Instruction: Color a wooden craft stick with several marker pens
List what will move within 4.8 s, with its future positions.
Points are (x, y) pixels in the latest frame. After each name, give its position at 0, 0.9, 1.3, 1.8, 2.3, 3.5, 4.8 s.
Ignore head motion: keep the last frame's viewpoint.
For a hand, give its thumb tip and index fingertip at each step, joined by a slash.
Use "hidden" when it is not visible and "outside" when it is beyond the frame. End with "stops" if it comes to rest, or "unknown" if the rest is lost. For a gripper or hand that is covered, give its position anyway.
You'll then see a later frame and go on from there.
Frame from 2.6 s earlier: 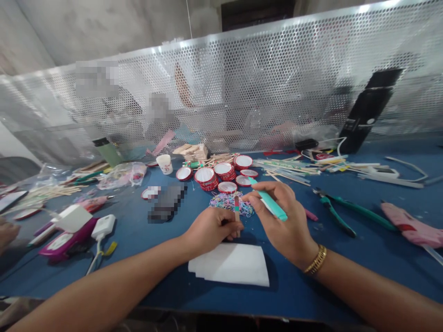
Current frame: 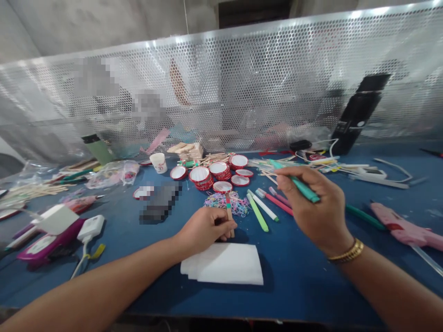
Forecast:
wooden craft stick with colored bands: (230, 213) (230, 213) (230, 212) (230, 212) (230, 212) (211, 191) (219, 198)
teal marker pen: (295, 182) (275, 192) (273, 200) (255, 198) stops
white marker pen with green end: (263, 206) (263, 206) (263, 206) (263, 206) (263, 206) (240, 206) (282, 183)
left hand: (238, 224)/(233, 234) (237, 224)/(233, 234) (236, 224)/(233, 234) (237, 224)/(233, 234) (237, 224)/(233, 234) (225, 199)/(219, 206) (226, 199)/(224, 215)
right hand: (281, 179)/(277, 176) (276, 195)/(280, 194) (282, 207)/(287, 210) (277, 205)/(282, 207) (268, 199)/(274, 204) (251, 212)/(254, 214) (280, 172)/(279, 187)

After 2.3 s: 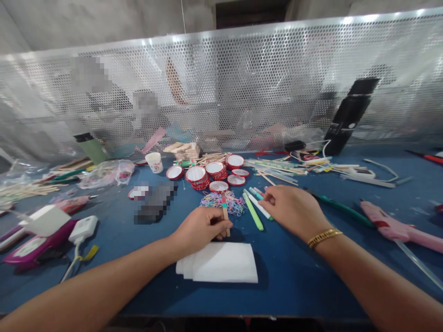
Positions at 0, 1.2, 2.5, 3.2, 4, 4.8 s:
wooden craft stick with colored bands: (226, 212) (206, 192) (215, 198) (218, 192) (217, 195) (222, 210)
white marker pen with green end: (258, 205) (235, 206) (276, 183) (264, 189) (273, 183) (261, 218)
left hand: (232, 224)/(228, 234) (220, 199)/(215, 206) (221, 199)/(219, 215) (221, 197)/(223, 209) (217, 198)/(223, 209) (233, 215)/(227, 225)
right hand: (263, 199)/(268, 204) (246, 211)/(249, 214) (274, 172)/(273, 187) (245, 197)/(252, 186) (258, 182)/(260, 176) (248, 215)/(242, 208)

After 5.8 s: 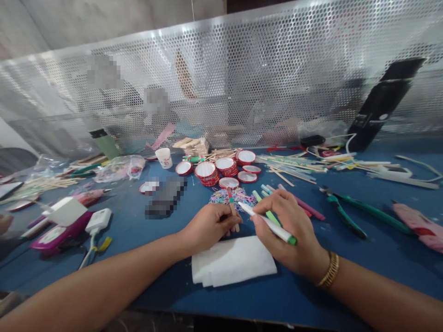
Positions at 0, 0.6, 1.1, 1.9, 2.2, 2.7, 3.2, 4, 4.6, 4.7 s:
white marker pen with green end: (269, 224) (261, 226) (260, 226) (263, 224) (260, 227) (263, 224) (260, 227) (261, 227) (263, 224) (264, 224)
right hand: (258, 216)/(257, 218) (253, 220)/(252, 224) (252, 220)/(251, 224) (254, 217)/(254, 221) (251, 220)/(250, 224) (254, 217)/(253, 221) (251, 221)/(250, 224) (252, 221)/(252, 224) (255, 217)/(254, 221) (255, 217)/(255, 222)

